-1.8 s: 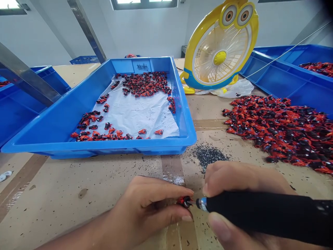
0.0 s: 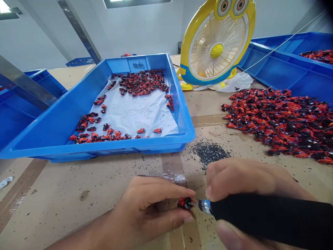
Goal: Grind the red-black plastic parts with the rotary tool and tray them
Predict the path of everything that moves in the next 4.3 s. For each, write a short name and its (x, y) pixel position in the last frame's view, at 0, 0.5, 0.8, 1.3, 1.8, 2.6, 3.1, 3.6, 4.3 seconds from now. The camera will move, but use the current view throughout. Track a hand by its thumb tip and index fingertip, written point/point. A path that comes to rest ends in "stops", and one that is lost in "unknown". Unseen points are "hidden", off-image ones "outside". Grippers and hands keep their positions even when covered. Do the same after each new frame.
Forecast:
black rotary tool: (268, 217) (266, 210) (263, 210) (258, 205) (260, 205) (270, 203) (283, 203) (295, 208) (257, 207)
left hand: (195, 221)/(197, 198) (196, 222)/(196, 199) (196, 218)/(196, 197) (193, 215)/(194, 196) (196, 219)/(196, 199) (198, 222)/(197, 200) (194, 218)/(199, 200) (198, 222)/(196, 200) (197, 213)/(194, 198)
right hand: (204, 222)/(224, 215) (212, 197)/(221, 202) (212, 202)/(221, 202) (203, 197)/(209, 196) (210, 190)/(218, 196) (220, 197)/(221, 193) (204, 243)/(212, 185) (200, 209)/(211, 190) (193, 240)/(207, 203)

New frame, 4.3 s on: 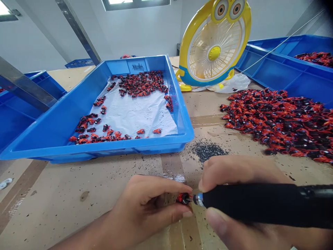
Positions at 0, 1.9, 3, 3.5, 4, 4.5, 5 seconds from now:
black rotary tool: (252, 203) (208, 166) (296, 193) hidden (276, 207) (265, 212) (257, 220)
red-black plastic part: hidden hidden (153, 157) (175, 191) (178, 190) (177, 192) (179, 193)
left hand: (196, 210)/(193, 197) (123, 107)/(121, 101) (159, 159)/(164, 148) (179, 195)/(186, 182) (183, 197)/(187, 183) (184, 197)/(189, 185) (180, 198)/(187, 188)
right hand: (192, 235)/(206, 200) (177, 173)/(174, 164) (235, 186)/(235, 189) (255, 222)/(229, 191) outside/(217, 204) (204, 213)/(205, 197) (215, 218)/(210, 203)

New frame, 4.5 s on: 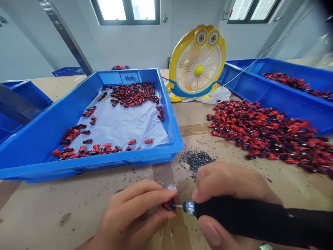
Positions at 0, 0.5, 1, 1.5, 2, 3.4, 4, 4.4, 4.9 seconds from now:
black rotary tool: (242, 216) (236, 224) (243, 228) (238, 222) (235, 220) (257, 213) (233, 215) (235, 217) (253, 202)
left hand: (176, 209)/(180, 196) (172, 211)/(178, 199) (174, 208)/(178, 198) (175, 210)/(178, 198) (175, 209)/(177, 199) (175, 205)/(178, 196) (178, 204)/(178, 196) (173, 200)/(177, 194) (173, 201)/(171, 194)
right hand: (191, 223)/(194, 207) (201, 227)/(198, 213) (200, 227)/(196, 212) (204, 222)/(198, 210) (189, 210)/(195, 209) (199, 210)/(204, 203) (189, 208)/(198, 210) (186, 211)/(192, 207) (205, 194)/(210, 194)

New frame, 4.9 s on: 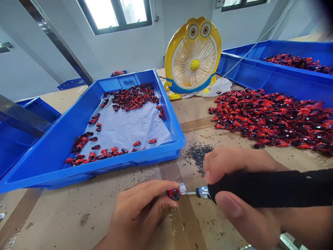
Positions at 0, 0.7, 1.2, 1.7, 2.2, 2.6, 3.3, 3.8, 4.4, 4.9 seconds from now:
black rotary tool: (255, 189) (240, 201) (236, 199) (233, 198) (236, 200) (253, 196) (273, 209) (273, 207) (262, 208) (261, 208)
left hand: (179, 196)/(178, 190) (183, 198)/(180, 188) (184, 200)/(183, 195) (186, 199)/(184, 194) (183, 202)/(184, 195) (182, 198)/(181, 191) (177, 194)/(177, 189) (176, 195)/(180, 188) (181, 195)/(179, 191) (182, 199)/(181, 191)
right hand: (207, 185)/(213, 185) (199, 199)/(201, 197) (196, 199)/(202, 201) (189, 198)/(200, 198) (192, 206)/(200, 201) (199, 200)/(205, 195) (201, 241)/(209, 189) (236, 212)/(223, 192) (189, 237)/(196, 184) (196, 223)/(206, 195)

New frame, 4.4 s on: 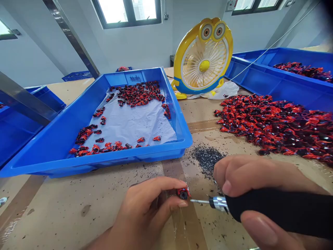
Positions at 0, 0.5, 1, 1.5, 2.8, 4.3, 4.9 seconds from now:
black rotary tool: (278, 210) (276, 211) (242, 199) (237, 188) (282, 186) (237, 187) (240, 184)
left hand: (187, 193)/(184, 189) (188, 197)/(186, 189) (192, 199)/(192, 194) (185, 193)/(186, 188) (175, 194)/(180, 188) (187, 193)/(182, 189) (186, 193)/(184, 190)
right hand: (200, 234)/(206, 183) (206, 221)/(216, 194) (206, 195)/(209, 200) (202, 186)/(207, 188) (233, 186)/(228, 181) (202, 187)/(208, 189) (197, 191)/(205, 187)

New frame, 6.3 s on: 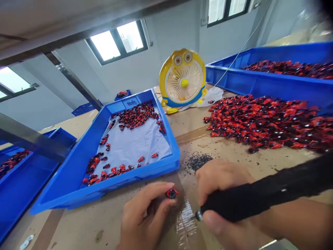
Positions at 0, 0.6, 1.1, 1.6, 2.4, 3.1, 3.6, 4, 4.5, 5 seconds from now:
black rotary tool: (232, 203) (212, 177) (207, 177) (221, 198) (208, 187) (214, 203) (208, 199) (226, 208) (239, 204) (237, 200)
red-black plastic part: (171, 193) (156, 133) (146, 125) (149, 143) hidden hidden hidden hidden hidden hidden
red-black plastic part: hidden hidden hidden hidden hidden hidden hidden (106, 150) (162, 193) (164, 202)
left hand: (167, 196)/(171, 191) (155, 139)/(159, 117) (144, 131)/(146, 109) (147, 145)/(147, 135) (207, 81)/(214, 80) (103, 165)/(102, 160) (115, 160)/(116, 153) (117, 151)/(116, 143) (174, 191)/(168, 185) (169, 203)/(172, 187)
right hand: (191, 206)/(197, 205) (167, 197)/(181, 189) (185, 202)/(182, 193) (202, 216)/(199, 203) (180, 197)/(182, 197) (191, 217)/(192, 213) (186, 207)/(187, 205) (194, 226)/(197, 213) (214, 215)/(205, 198) (201, 232)/(203, 201)

